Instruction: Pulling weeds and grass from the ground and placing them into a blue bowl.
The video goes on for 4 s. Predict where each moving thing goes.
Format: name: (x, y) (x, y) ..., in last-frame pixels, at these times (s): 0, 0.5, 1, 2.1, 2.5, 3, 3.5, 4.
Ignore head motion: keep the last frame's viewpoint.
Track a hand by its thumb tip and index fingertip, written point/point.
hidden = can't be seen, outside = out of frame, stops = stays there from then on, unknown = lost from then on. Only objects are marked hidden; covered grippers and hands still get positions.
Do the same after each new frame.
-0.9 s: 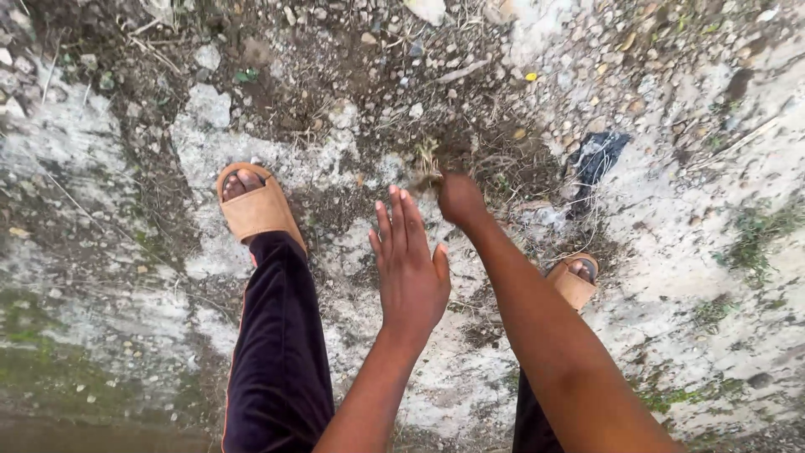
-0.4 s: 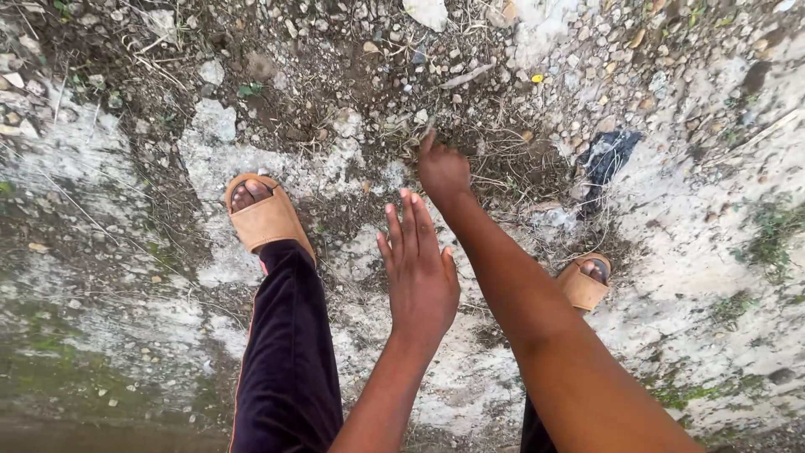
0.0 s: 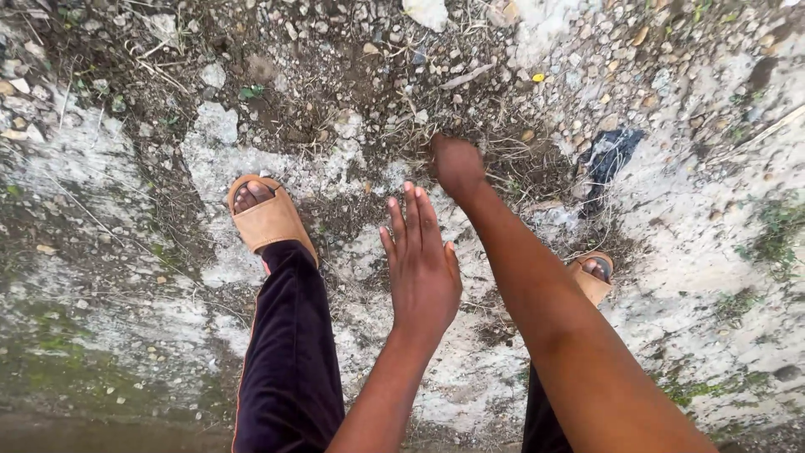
bunch of dry weeds and grass: (431, 151) (482, 150) (491, 142) (432, 141) (491, 180) (504, 178) (505, 195) (490, 169)
left hand: (447, 241)/(417, 190) (468, 243)/(439, 193) (464, 244)/(435, 193) (441, 250)/(408, 199) (467, 269)/(443, 221) (486, 208)/(498, 169) (487, 202)/(499, 159) (457, 202)/(466, 151)
right hand: (438, 152)/(443, 152) (487, 137)/(505, 103) (504, 124)/(503, 126) (437, 164)/(442, 160) (495, 200)/(497, 201) (501, 191)/(521, 168) (508, 198)/(506, 189) (506, 171)/(507, 166)

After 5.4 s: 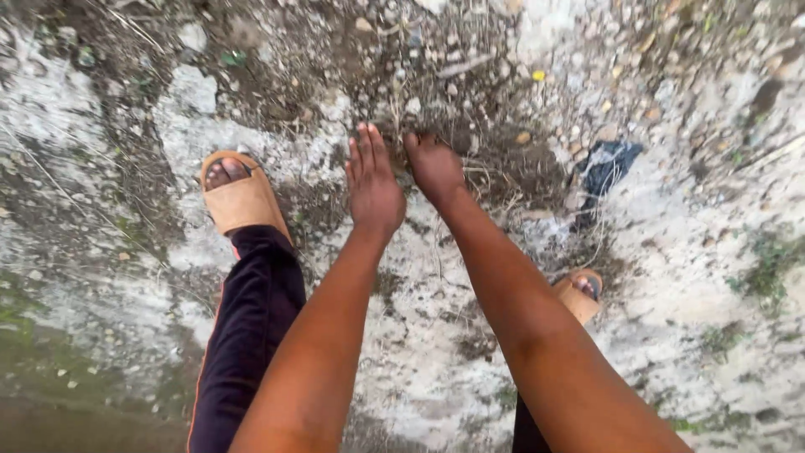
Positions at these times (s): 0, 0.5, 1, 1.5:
bunch of dry weeds and grass: (401, 154) (435, 208) hidden hidden
left hand: (378, 175)/(367, 119) (391, 237)/(379, 166) unknown
right hand: (418, 153)/(419, 144) (455, 213)/(455, 198) outside unknown

